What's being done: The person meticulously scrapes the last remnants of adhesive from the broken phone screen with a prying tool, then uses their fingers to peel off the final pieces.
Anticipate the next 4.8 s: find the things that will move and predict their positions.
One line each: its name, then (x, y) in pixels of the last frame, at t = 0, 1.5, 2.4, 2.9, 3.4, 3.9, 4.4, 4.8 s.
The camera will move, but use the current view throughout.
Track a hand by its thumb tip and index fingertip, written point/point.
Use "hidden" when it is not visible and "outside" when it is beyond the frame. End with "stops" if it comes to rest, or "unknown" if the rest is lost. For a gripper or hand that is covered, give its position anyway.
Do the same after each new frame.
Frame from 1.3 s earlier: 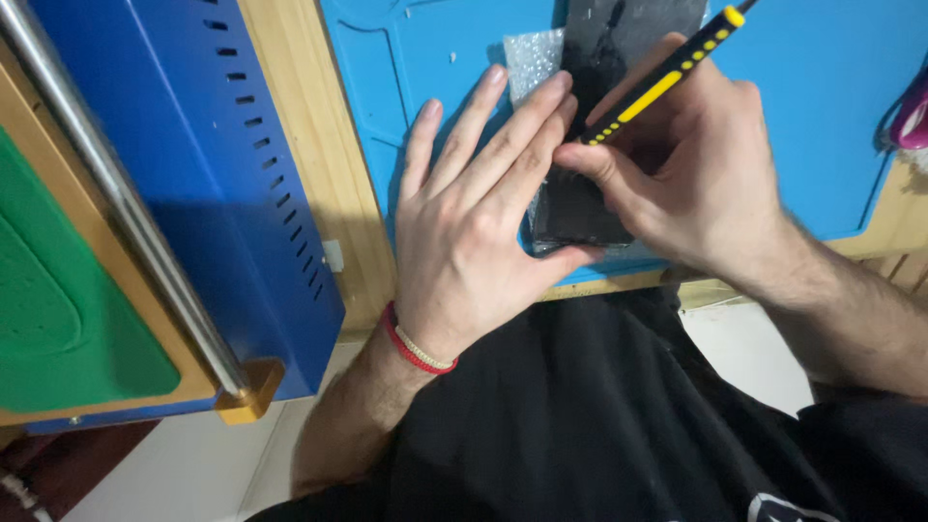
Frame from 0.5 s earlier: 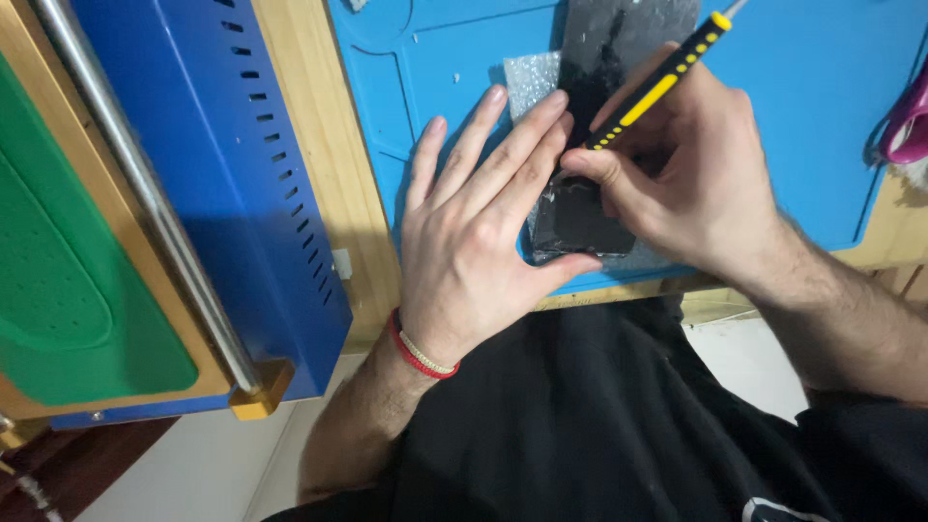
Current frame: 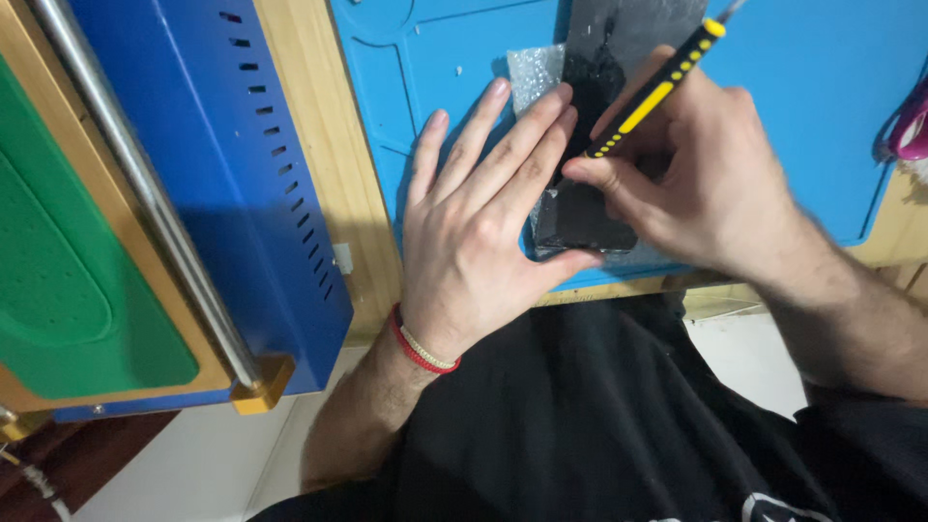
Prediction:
yellow and black prying tool: (652, 93) (803, 293) (758, 70) (744, 74) (725, 51) (726, 52) (746, 38) (748, 42)
left hand: (604, 255)/(568, 123) (690, 289)/(670, 278) (643, 254)/(634, 126) stops
right hand: (558, 172)/(610, 132) (712, 321)/(674, 261) (661, 129)/(685, 107) (648, 147)/(669, 119) (652, 136)/(660, 106) (657, 131)/(669, 102) (680, 105)/(695, 80) (678, 115)/(689, 87)

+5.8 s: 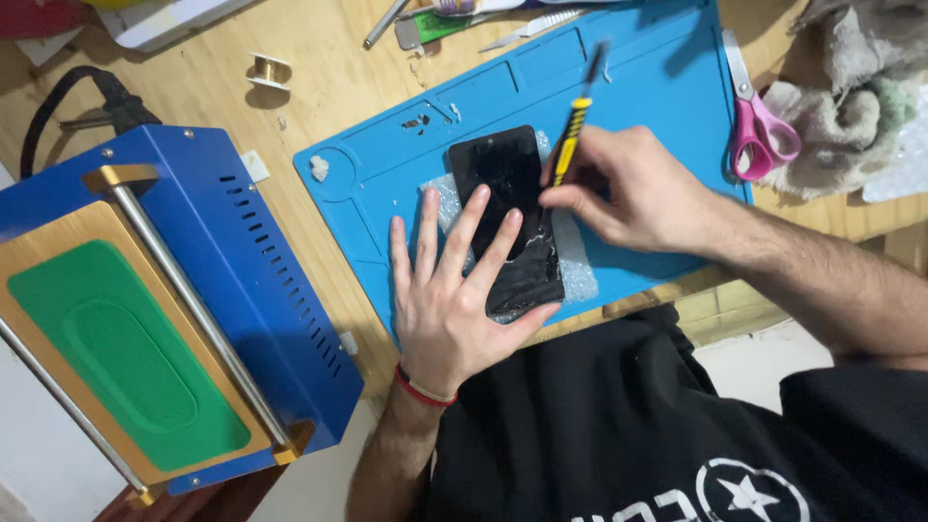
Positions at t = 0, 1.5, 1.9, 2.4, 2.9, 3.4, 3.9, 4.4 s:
yellow and black prying tool: (570, 142) (590, 144) (586, 161) (593, 146) (597, 145) (602, 149) (595, 160) (597, 167)
left hand: (560, 302)/(522, 211) (559, 290)/(520, 205) (558, 282)/(518, 206) (556, 288)/(514, 206) (553, 290)/(509, 207) (554, 297)/(509, 208) stops
right hand: (543, 201)/(550, 178) (561, 198)/(561, 182) (556, 212)/(555, 194) (555, 201)/(553, 189) (551, 193)/(560, 181) (558, 199)/(562, 183) (553, 209)/(557, 196) (557, 218)/(561, 198)

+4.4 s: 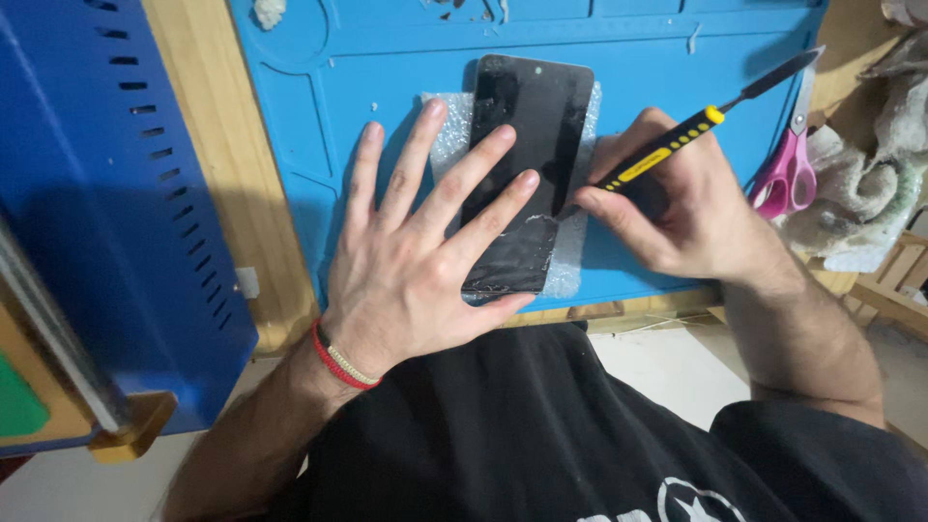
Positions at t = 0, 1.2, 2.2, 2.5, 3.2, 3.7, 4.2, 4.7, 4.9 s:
yellow and black prying tool: (657, 154) (652, 149) (647, 151) (641, 143) (633, 153) (622, 147) (603, 155) (600, 169) (601, 172)
left hand: (537, 293)/(538, 172) (535, 295)/(540, 173) (531, 296)/(538, 176) (530, 295)/(536, 176) (534, 294)/(536, 179) (529, 301)/(531, 182) (524, 312)/(533, 178) (531, 305)/(533, 180) (532, 305)/(532, 181)
right hand: (583, 200)/(594, 177) (577, 196)/(582, 177) (568, 198)/(578, 180) (568, 195)/(574, 187) (556, 196)/(567, 181) (554, 207)/(556, 193) (539, 207)/(549, 192) (537, 215)/(540, 204) (532, 214)/(537, 205)

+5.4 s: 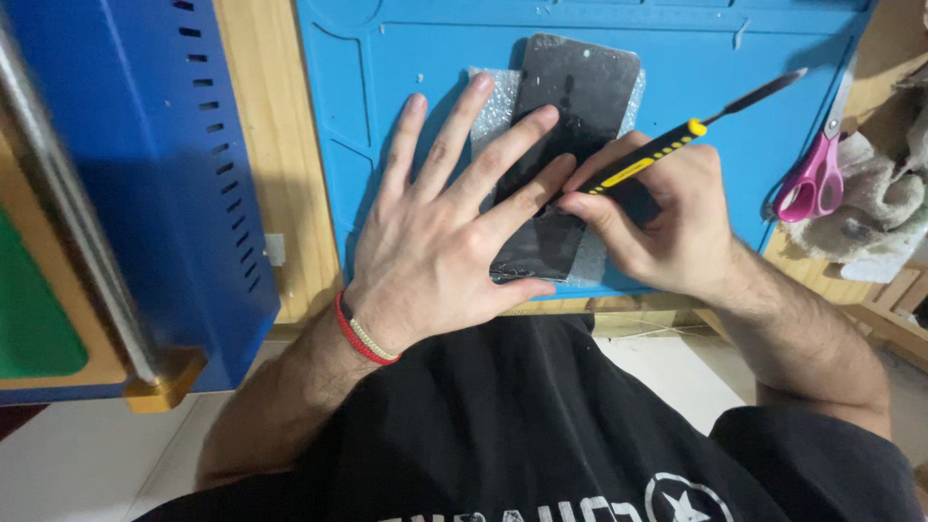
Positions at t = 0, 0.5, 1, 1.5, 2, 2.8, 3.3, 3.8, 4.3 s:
yellow and black prying tool: (641, 160) (640, 163) (648, 160) (660, 149) (661, 151) (667, 138) (661, 143) (661, 140) (666, 136)
right hand: (567, 199)/(573, 189) (570, 201)/(572, 189) (583, 201)/(580, 192) (599, 204)/(590, 195) (595, 195)/(589, 185) (604, 185)/(594, 176) (597, 191)/(589, 180) (598, 190)/(590, 184) (600, 186)/(595, 176)

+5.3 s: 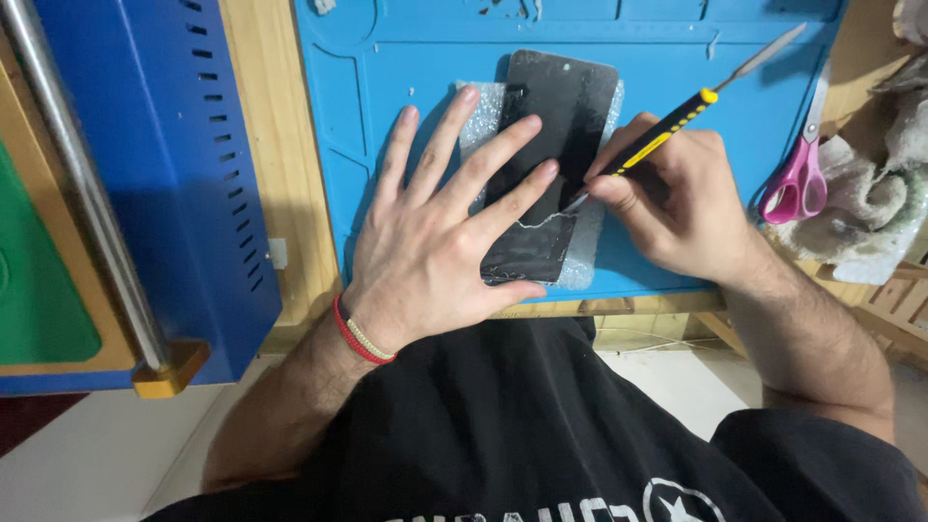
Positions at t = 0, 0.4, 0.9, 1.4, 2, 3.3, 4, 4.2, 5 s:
yellow and black prying tool: (655, 138) (658, 139) (657, 139) (660, 134) (638, 145) (684, 142) stops
broken phone screen: (545, 164) (545, 164) (545, 164) (545, 164) (545, 164) (536, 198) (516, 208) (525, 210) (529, 193)
left hand: (543, 295)/(561, 165) (541, 294)/(560, 166) (541, 295)/(563, 168) (543, 297)/(566, 165) (539, 297)/(562, 171) (476, 230)/(548, 180) (448, 253)/(443, 197) (460, 255)/(452, 201) (480, 209)/(506, 147)
right hand: (596, 184)/(595, 177) (591, 184)/(597, 178) (595, 191)/(597, 182) (601, 190)/(602, 188) (588, 202)/(599, 195) (561, 254)/(538, 220) (559, 239)/(546, 164) (577, 286)/(580, 193) (580, 224)/(566, 229)

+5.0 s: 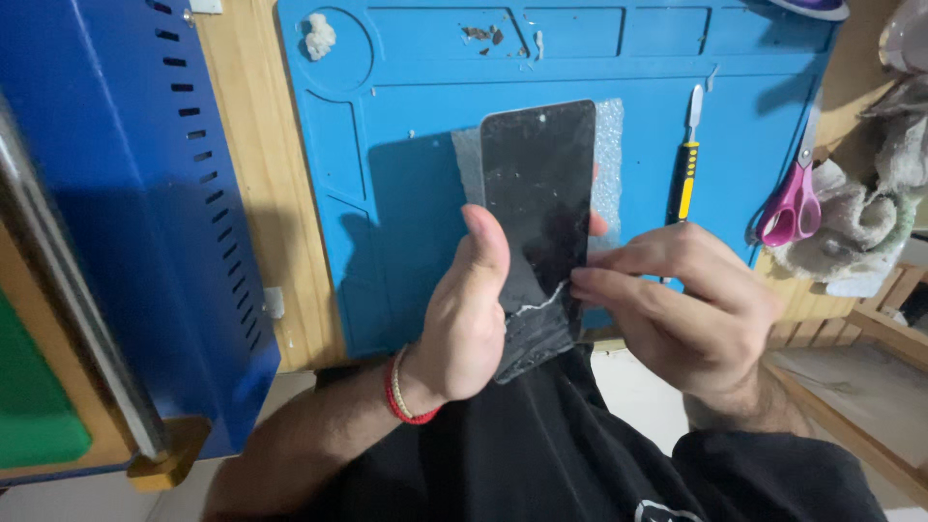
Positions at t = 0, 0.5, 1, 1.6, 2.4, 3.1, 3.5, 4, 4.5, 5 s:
broken phone screen: (536, 235) (545, 222) (543, 220) (548, 223) (542, 216) (548, 217) (549, 216) (548, 197) (532, 196) (521, 189)
left hand: (489, 254)/(512, 189) (564, 219)/(593, 158) (535, 186)/(599, 161) (538, 198)/(605, 175) (545, 184)/(612, 173) (525, 175)/(612, 167) (517, 186)/(569, 176) (503, 188)/(486, 241) (482, 238)/(493, 188) (480, 267)/(483, 222)
right hand: (595, 275)/(580, 279) (601, 250)/(594, 254) (635, 227)/(629, 243) (586, 274)/(572, 254) (603, 247)/(598, 260) (634, 244)/(613, 243) (680, 344)/(574, 267) (598, 242)/(587, 246) (645, 226)/(628, 239) (584, 253)/(609, 244)

